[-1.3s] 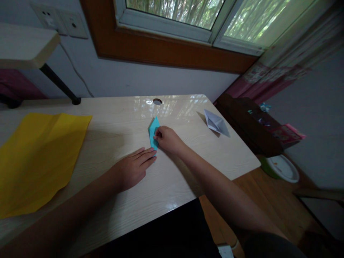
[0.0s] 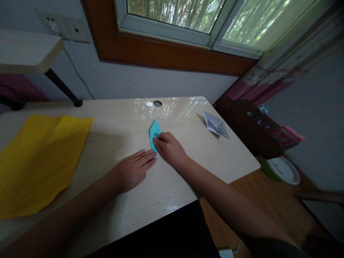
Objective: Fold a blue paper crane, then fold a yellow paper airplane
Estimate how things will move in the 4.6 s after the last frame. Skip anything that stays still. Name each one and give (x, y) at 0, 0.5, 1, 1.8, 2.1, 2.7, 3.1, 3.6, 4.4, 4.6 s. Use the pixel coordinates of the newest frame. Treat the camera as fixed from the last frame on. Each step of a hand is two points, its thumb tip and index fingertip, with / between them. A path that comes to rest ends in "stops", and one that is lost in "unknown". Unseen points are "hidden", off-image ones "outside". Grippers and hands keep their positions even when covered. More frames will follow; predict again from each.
blue folded origami paper: (154, 135) (154, 135) (153, 136) (154, 138) (154, 138) (149, 133) (147, 133) (147, 134) (145, 137) (145, 138)
left hand: (143, 169)/(156, 162) (142, 169)/(157, 162) (143, 170)/(157, 161) (142, 168)/(158, 161) (142, 168)/(158, 161) (143, 167)/(154, 158) (143, 165)/(151, 156) (139, 164)/(150, 158) (138, 156)/(146, 146) (137, 154)/(146, 144)
right hand: (155, 143)/(152, 143) (153, 144)/(150, 139) (150, 142)/(147, 135) (149, 132)/(148, 123) (149, 126)/(150, 119) (155, 120)/(153, 115) (151, 143)/(145, 139) (151, 142)/(145, 135) (147, 148)/(143, 138) (146, 155)/(143, 138)

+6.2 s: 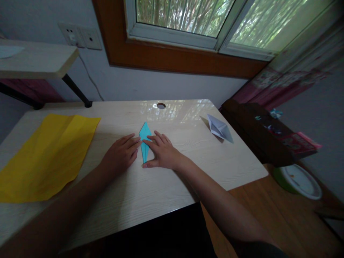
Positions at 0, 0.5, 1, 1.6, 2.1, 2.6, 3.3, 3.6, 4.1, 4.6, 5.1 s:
blue folded origami paper: (145, 140) (145, 140) (145, 140) (145, 141) (147, 139) (151, 140) (143, 146) (141, 145) stops
left hand: (137, 151)/(144, 144) (137, 151)/(145, 143) (138, 153)/(145, 147) (139, 154)/(144, 147) (140, 163)/(144, 163) (141, 156)/(138, 154) (136, 150)/(135, 149) (137, 149)/(133, 145) (134, 149)/(134, 147) (134, 149)/(133, 150) (136, 150)/(132, 146)
right hand: (144, 169)/(144, 141) (146, 168)/(145, 141) (147, 163)/(145, 141) (147, 162)/(144, 141) (149, 161)/(148, 139) (150, 151)/(152, 139) (148, 148)/(147, 143) (146, 146)/(145, 143) (144, 147)/(144, 146) stops

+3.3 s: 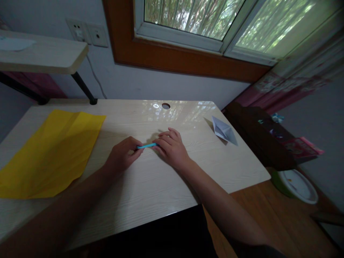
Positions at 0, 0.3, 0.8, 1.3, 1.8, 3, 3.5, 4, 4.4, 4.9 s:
left hand: (141, 149)/(141, 148) (143, 149)/(140, 144) (141, 148)/(141, 146) (140, 148)/(139, 149) (142, 149)/(139, 145) (143, 148)/(141, 149) (142, 147)/(141, 146) (140, 144)/(141, 143) (137, 141)/(139, 139) (141, 144)/(141, 141)
right hand: (154, 147)/(152, 143) (152, 145)/(151, 143) (151, 146)/(150, 145) (151, 147)/(150, 146) (151, 147)/(152, 146) (152, 148)/(154, 151) (152, 148)/(153, 149) stops

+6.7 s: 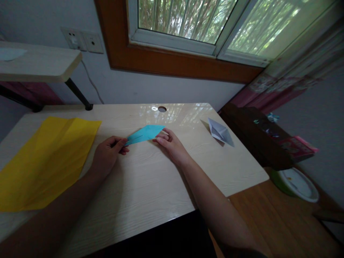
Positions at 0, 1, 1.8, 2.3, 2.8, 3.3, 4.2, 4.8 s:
blue folded origami paper: (146, 134) (141, 148) (140, 151) (142, 150) (143, 147) (142, 148) stops
left hand: (128, 139)/(127, 143) (138, 148)/(134, 136) (139, 150)/(136, 147) (136, 151)/(137, 147) (137, 152)/(139, 147) (138, 150)/(136, 145) (138, 150)/(134, 135) (139, 148)/(134, 156)
right hand: (157, 139)/(159, 129) (142, 151)/(146, 138) (145, 149)/(145, 145) (148, 149)/(145, 148) (151, 146)/(147, 147) (149, 148)/(144, 147) (145, 149)/(149, 140) (145, 148)/(150, 140)

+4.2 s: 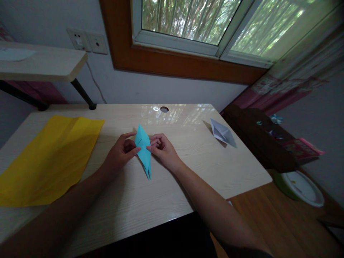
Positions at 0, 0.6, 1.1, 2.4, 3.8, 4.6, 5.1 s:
blue folded origami paper: (143, 148) (142, 149) (144, 150) (152, 130) (151, 137) (154, 144) (153, 144)
left hand: (141, 149)/(137, 135) (142, 148)/(136, 156) (142, 148)/(139, 157) (151, 138)/(148, 143) (148, 144)/(146, 142) (150, 144)/(149, 138) (153, 149)/(151, 150)
right hand: (147, 148)/(151, 140) (147, 147)/(152, 140) (148, 147)/(155, 143) (158, 139)/(158, 133) (157, 140)/(160, 140) (154, 138)/(154, 140) (155, 135)/(155, 143)

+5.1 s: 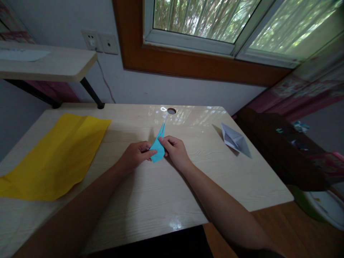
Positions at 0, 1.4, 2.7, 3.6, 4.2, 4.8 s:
blue folded origami paper: (157, 148) (147, 149) (152, 140) stops
left hand: (157, 153)/(155, 154) (146, 139)/(145, 140) (155, 148)/(147, 134) (150, 144)/(145, 133) (146, 140)/(145, 137) (149, 143)/(148, 138)
right hand: (160, 138)/(160, 146) (149, 156)/(156, 159) (157, 146)/(160, 152) (157, 144)/(158, 153) (157, 145)/(157, 149) (161, 141)/(158, 151)

